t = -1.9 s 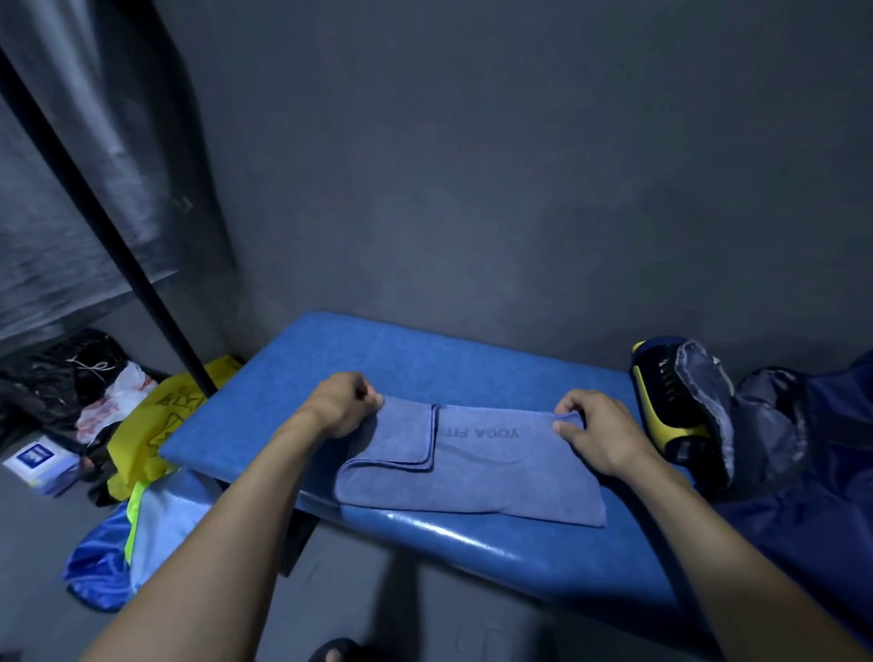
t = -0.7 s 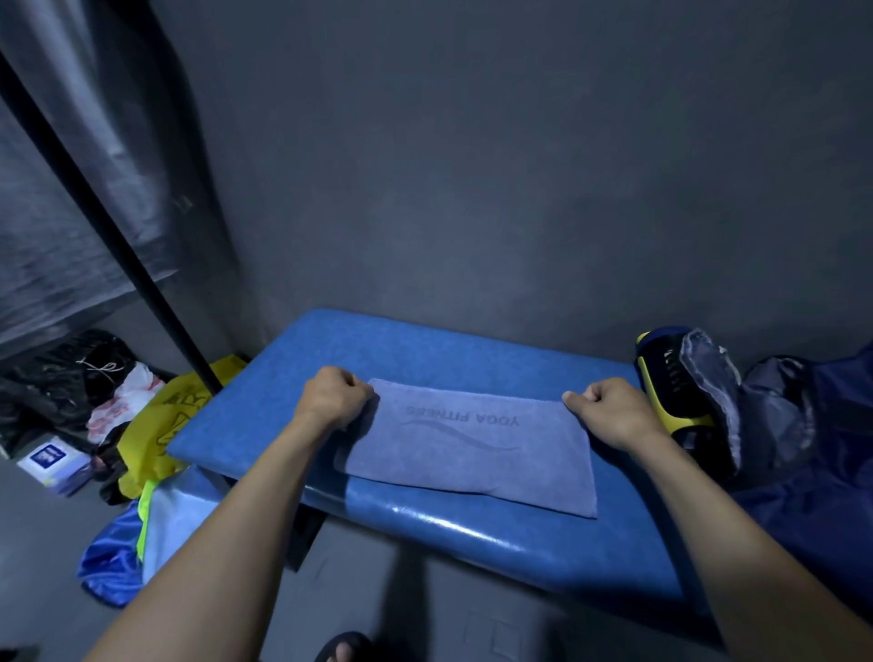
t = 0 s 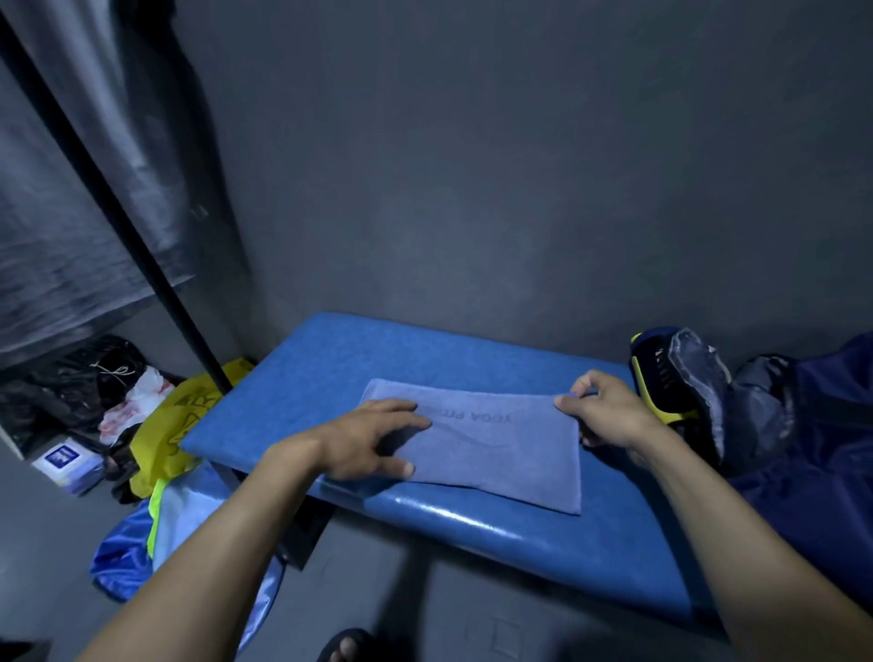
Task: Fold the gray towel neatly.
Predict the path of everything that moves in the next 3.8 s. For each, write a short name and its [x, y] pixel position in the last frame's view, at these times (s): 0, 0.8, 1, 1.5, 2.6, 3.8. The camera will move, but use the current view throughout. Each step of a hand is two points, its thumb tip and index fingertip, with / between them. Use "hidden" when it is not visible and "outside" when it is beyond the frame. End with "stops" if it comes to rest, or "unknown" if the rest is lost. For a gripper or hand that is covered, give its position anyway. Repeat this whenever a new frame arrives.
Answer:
gray-blue towel: [475, 444] [505, 422] [493, 513] [484, 445] [508, 438] [478, 430]
left hand: [410, 473]/[426, 423] [475, 322]/[478, 321] [473, 305]/[478, 318] [473, 305]/[480, 308] [455, 312]/[407, 306] [451, 507]/[467, 488]
right hand: [557, 400]/[572, 399] [566, 309]/[575, 278] [576, 323]/[580, 310] [582, 314]/[617, 296] [585, 271]/[604, 232] [510, 529]/[501, 463]

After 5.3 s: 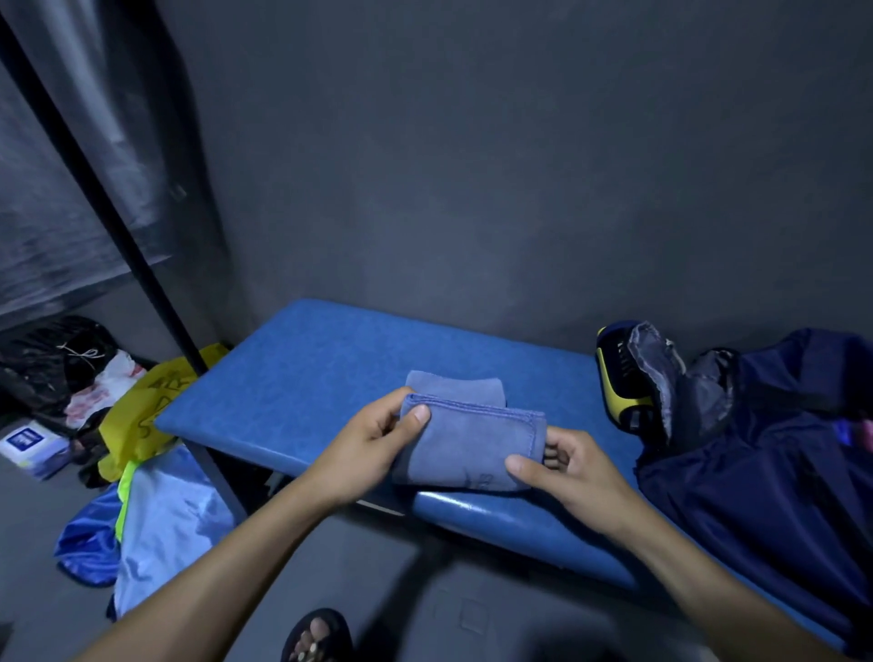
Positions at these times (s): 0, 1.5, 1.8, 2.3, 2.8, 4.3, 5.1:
gray-blue towel: [469, 437] [455, 347] [453, 315] [447, 263] [448, 393] stops
left hand: [424, 408]/[441, 424] [411, 292]/[420, 310] [405, 226]/[418, 248] [396, 216]/[408, 212] [401, 468]/[404, 458] [404, 354]/[394, 369] [436, 435]/[435, 376]
right hand: [505, 463]/[499, 447] [497, 322]/[495, 329] [512, 233]/[516, 272] [505, 225]/[492, 234] [488, 462]/[488, 460] [480, 366]/[493, 392] [451, 429]/[456, 373]

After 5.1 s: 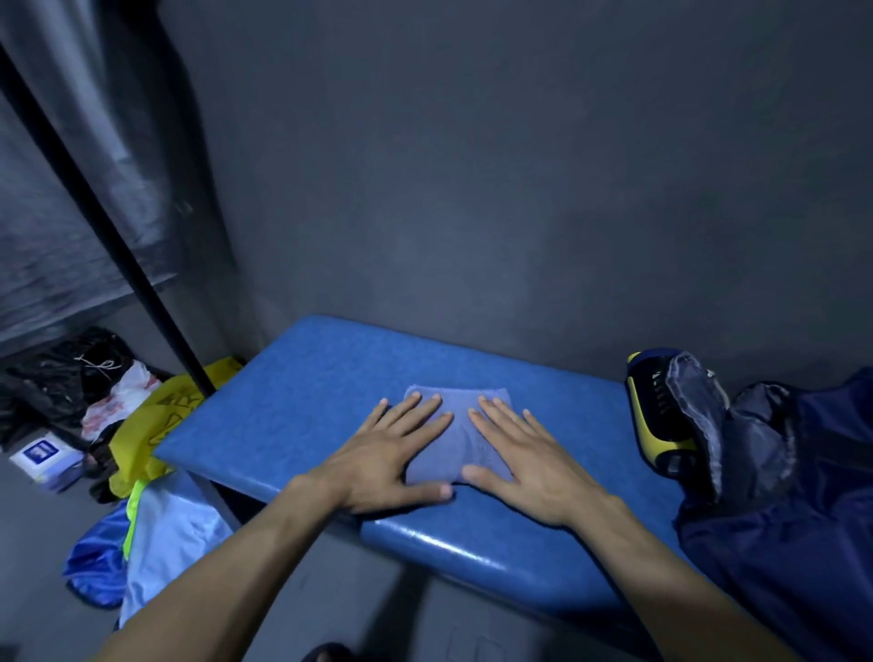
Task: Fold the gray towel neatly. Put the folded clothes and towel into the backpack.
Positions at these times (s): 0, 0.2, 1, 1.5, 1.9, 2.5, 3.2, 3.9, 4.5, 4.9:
gray-blue towel: [458, 434] [460, 433] [459, 437] [461, 435] [458, 464] [461, 494] [535, 493] outside outside outside
navy duffel bag: [798, 519] [798, 519] [798, 519] [798, 519] [798, 519] [798, 519] [798, 519] [798, 519] outside outside
left hand: [449, 479]/[449, 409] [419, 471]/[439, 427] [426, 406]/[413, 429] [420, 403]/[417, 414] [417, 440]/[425, 447] [457, 499]/[440, 481] [528, 462]/[528, 470] outside outside outside
right hand: [465, 471]/[471, 405] [491, 483]/[480, 424] [499, 420]/[521, 444] [500, 410]/[514, 433] [495, 429]/[513, 448] [473, 465]/[491, 468] [559, 460]/[572, 474] outside outside outside

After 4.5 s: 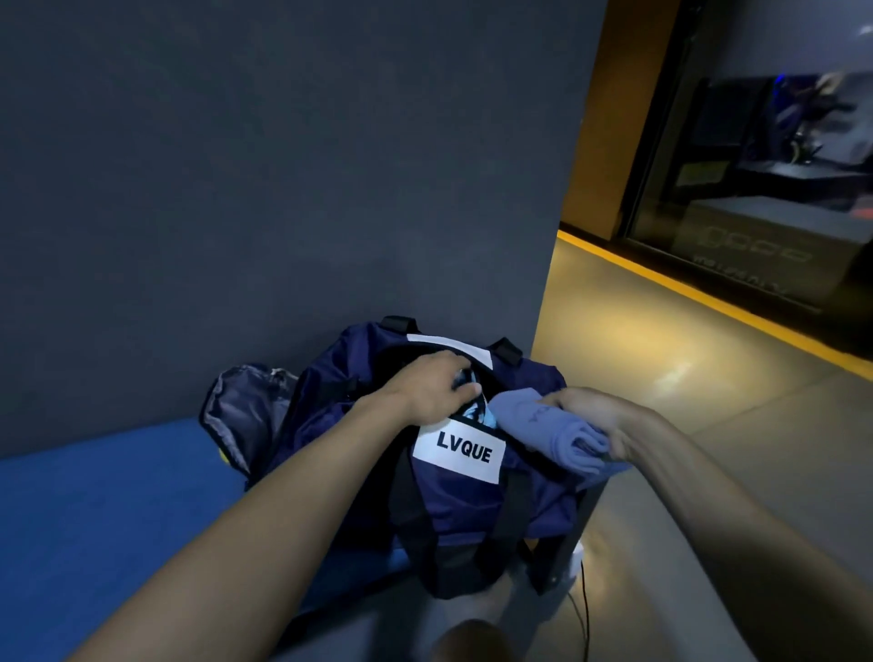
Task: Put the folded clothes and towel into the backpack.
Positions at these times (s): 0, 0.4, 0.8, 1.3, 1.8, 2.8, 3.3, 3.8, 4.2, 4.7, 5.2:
gray-blue towel: [552, 430] [514, 413] [507, 418] [499, 412] [501, 409] hidden hidden hidden hidden hidden hidden
navy duffel bag: [423, 457] [423, 458] [420, 460] [416, 457] [417, 458] [428, 449] [416, 452] [416, 454] [424, 451] [419, 444] [408, 446]
left hand: [477, 385]/[465, 380] [492, 414]/[482, 377] [491, 446]/[483, 383] [487, 454]/[481, 386] [497, 445]/[479, 382] [411, 371]/[384, 392] [368, 388]/[337, 404] [297, 396]/[320, 390] [310, 408]/[319, 388] [304, 396]/[303, 380] [295, 379]/[290, 365]
right hand: [538, 409]/[536, 418] [522, 382]/[525, 364] [505, 401]/[523, 379] [502, 394]/[516, 383] [510, 408]/[520, 407] [426, 368]/[461, 395] [442, 408]/[458, 419] [360, 400]/[366, 405] [339, 394]/[348, 393] [347, 373]/[321, 386] [362, 364]/[370, 383]

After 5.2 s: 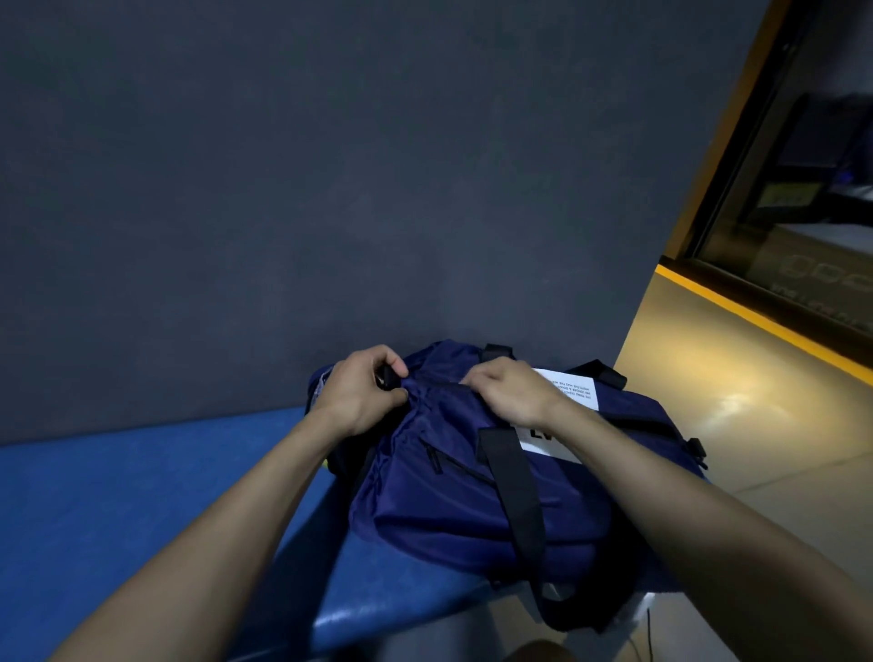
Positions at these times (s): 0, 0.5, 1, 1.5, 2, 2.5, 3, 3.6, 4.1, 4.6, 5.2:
navy duffel bag: [505, 471] [529, 479] [521, 474] [521, 479] [524, 473] [512, 469] [518, 471] [518, 469] [539, 477] [530, 465] [537, 457]
left hand: [404, 390]/[401, 377] [545, 398]/[553, 395] [617, 452]/[617, 450] [606, 456]/[608, 450] [609, 441]/[622, 431] [703, 425]/[687, 434] [680, 412]/[675, 421] [662, 398]/[651, 407] [489, 367]/[476, 370] [402, 358]/[388, 375] [418, 358]/[406, 356]
right hand: [474, 383]/[475, 402] [667, 446]/[684, 456] [690, 457]/[692, 453] [663, 484]/[680, 478] [698, 433]/[729, 447] [709, 410]/[699, 424] [681, 434]/[684, 430] [689, 433]/[696, 436] [694, 417]/[695, 422] [682, 402]/[676, 406] [567, 345]/[562, 330]

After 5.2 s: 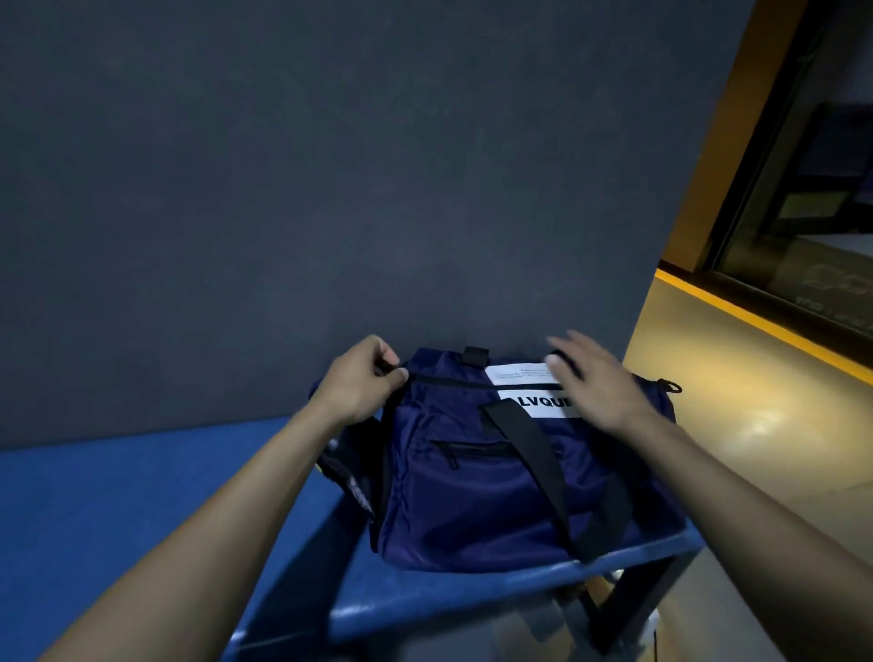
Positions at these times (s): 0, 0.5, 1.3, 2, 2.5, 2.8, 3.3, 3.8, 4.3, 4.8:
navy duffel bag: [518, 464] [524, 458] [468, 442] [467, 460] [475, 456] [487, 448] [486, 472] [499, 473] [499, 469] [491, 464]
yellow and black water bottle: hidden [323, 401] [322, 398] [309, 374] [370, 463] [399, 471] [389, 475] [377, 481] hidden hidden
left hand: [404, 367]/[393, 365] [347, 466]/[352, 453] [341, 431]/[338, 442] [305, 442]/[303, 470] [315, 409]/[320, 436] [326, 397]/[340, 423] [369, 545]/[362, 505] [361, 526]/[357, 524] [374, 469]/[371, 464] [380, 469]/[371, 464]
right hand: [550, 354]/[548, 340] [412, 406]/[427, 425] [309, 404]/[348, 401] [284, 348]/[314, 323] [324, 454]/[377, 421] [365, 442]/[379, 414] [384, 420]/[378, 400] [385, 465]/[386, 442] [403, 459]/[403, 431] [388, 421]/[403, 403]

